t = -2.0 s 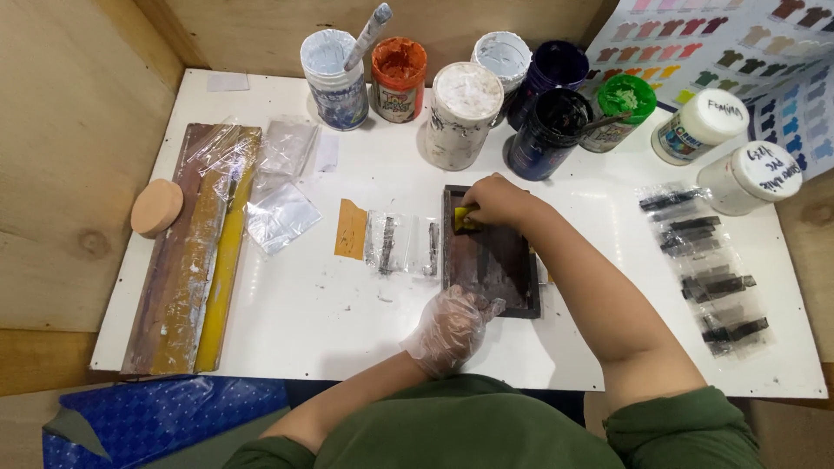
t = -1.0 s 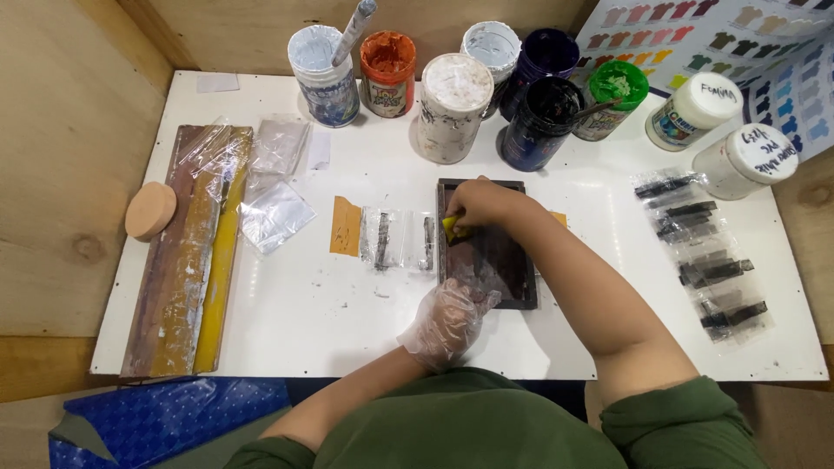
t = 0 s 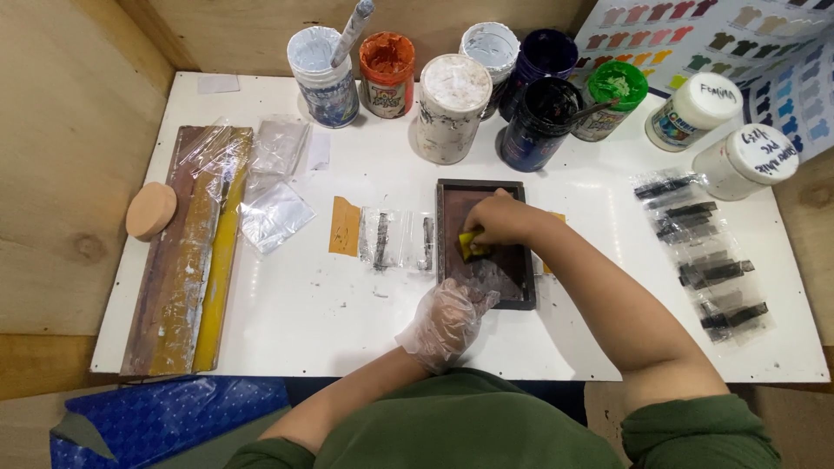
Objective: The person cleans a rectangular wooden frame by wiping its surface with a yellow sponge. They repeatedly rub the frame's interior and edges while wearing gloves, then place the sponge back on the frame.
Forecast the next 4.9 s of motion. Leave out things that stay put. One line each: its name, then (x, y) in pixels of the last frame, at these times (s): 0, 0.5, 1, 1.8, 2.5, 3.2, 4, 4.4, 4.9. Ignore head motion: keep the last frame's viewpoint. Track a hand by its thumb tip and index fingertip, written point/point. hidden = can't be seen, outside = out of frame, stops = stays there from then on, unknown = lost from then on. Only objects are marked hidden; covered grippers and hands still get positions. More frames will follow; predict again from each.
yellow sponge: (473, 245) (456, 241) (501, 229) (535, 282) (526, 283) (510, 260) (525, 279) (514, 260) (522, 250)
left hand: (504, 305)/(482, 301) (499, 303)/(482, 300) (499, 309)/(486, 305) (502, 313)/(478, 309) (493, 305)/(483, 303) stops
right hand: (473, 245)/(467, 237) (458, 238)/(447, 233) (501, 231)/(505, 220) (538, 289)/(544, 298) (532, 285)/(540, 294) (513, 257)/(520, 266) (537, 280)/(544, 285) (523, 260)/(527, 268) (534, 252)/(537, 255)

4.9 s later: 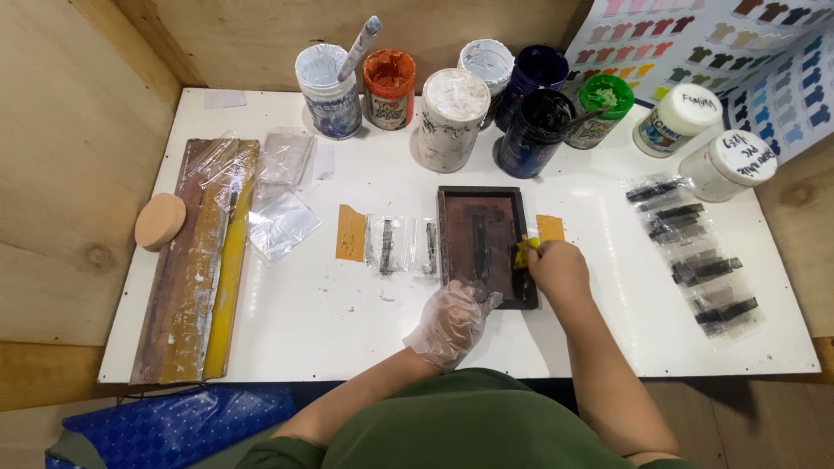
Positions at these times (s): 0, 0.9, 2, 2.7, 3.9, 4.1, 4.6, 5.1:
yellow sponge: (524, 253) (515, 235) (501, 212) (476, 194) (478, 213) (492, 221) (494, 245) (524, 269)
left hand: (490, 307)/(482, 298) (502, 315)/(479, 304) (492, 316)/(491, 306) (489, 313)/(480, 308) (494, 315)/(477, 323) (495, 315)/(479, 321) (496, 317)/(480, 319) (497, 311)/(482, 311)
right hand: (535, 254)/(538, 257) (524, 235)/(530, 240) (508, 208)/(515, 208) (485, 190)/(484, 184) (490, 208)/(482, 201) (503, 216)/(496, 209) (505, 240)/(499, 237) (534, 274)/(539, 267)

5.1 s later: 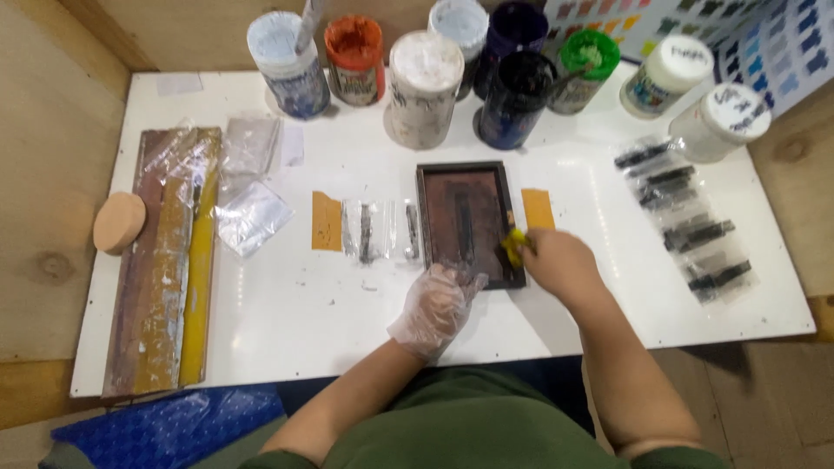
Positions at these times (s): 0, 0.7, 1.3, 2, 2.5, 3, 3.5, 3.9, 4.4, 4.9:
yellow sponge: (513, 246) (482, 239) (480, 240) (483, 209) (512, 218) (492, 279) (495, 275) (495, 275) (495, 275) (504, 276)
left hand: (487, 291)/(473, 292) (484, 292)/(472, 296) (483, 289)/(470, 290) (486, 288)/(469, 288) (475, 282)/(475, 273) (429, 249)/(420, 247) (410, 262)/(409, 251) (412, 263)/(416, 252) (405, 263)/(409, 252) (402, 264)/(405, 261)
right hand: (523, 251)/(529, 243) (493, 241)/(495, 231) (494, 242)/(490, 235) (497, 213)/(494, 206) (521, 223)/(520, 212) (503, 292)/(496, 280) (516, 247)/(532, 224) (513, 250)/(527, 249) stops

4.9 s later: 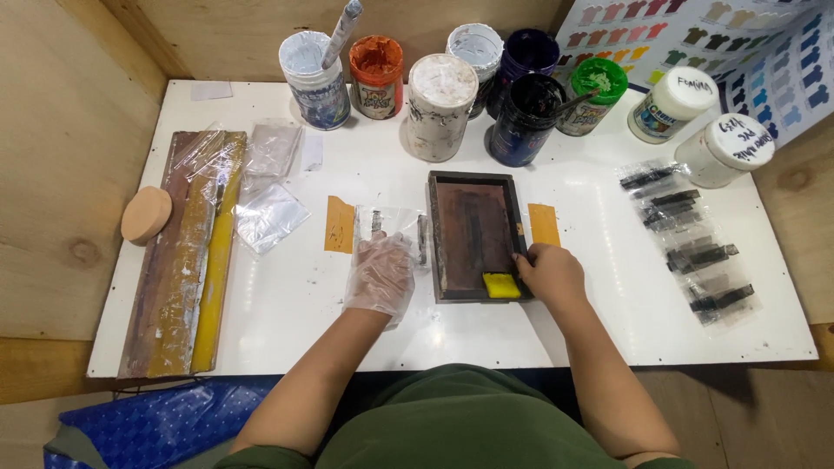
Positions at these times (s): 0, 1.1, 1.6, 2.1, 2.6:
yellow sponge: (502, 285) (587, 305) (588, 311) (570, 306) (547, 296)
dark rectangular wooden frame: (480, 237) (568, 251) (570, 258) (547, 253) (522, 247)
left hand: (404, 268)/(407, 265) (454, 279)/(460, 271) (459, 287)/(466, 277) (462, 290)/(469, 277) (463, 298)/(470, 284)
right hand: (517, 263)/(527, 261) (610, 281)/(620, 286) (615, 287)/(624, 287) (591, 279)/(599, 281) (565, 269)/(575, 268)

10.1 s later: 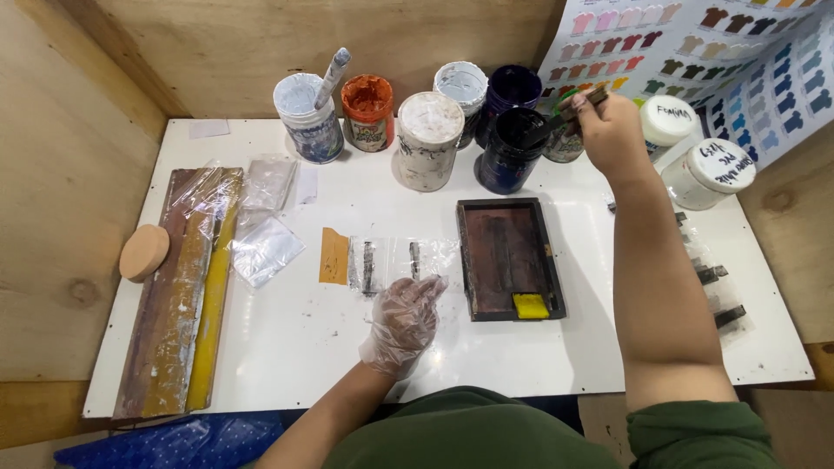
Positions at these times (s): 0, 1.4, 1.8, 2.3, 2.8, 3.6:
black ink-covered stick: (564, 117) (570, 234) (555, 253) (557, 248) (565, 245) (572, 151)
left hand: (428, 304)/(440, 283) (400, 288)/(421, 279) (437, 318)/(444, 299) (435, 316)/(443, 300) (437, 318)/(445, 299) (427, 316)/(439, 292)
right hand: (581, 97)/(566, 108) (623, 242)/(601, 236) (588, 264)/(572, 256) (593, 258)/(575, 251) (607, 259)/(589, 249) (605, 144)/(587, 142)

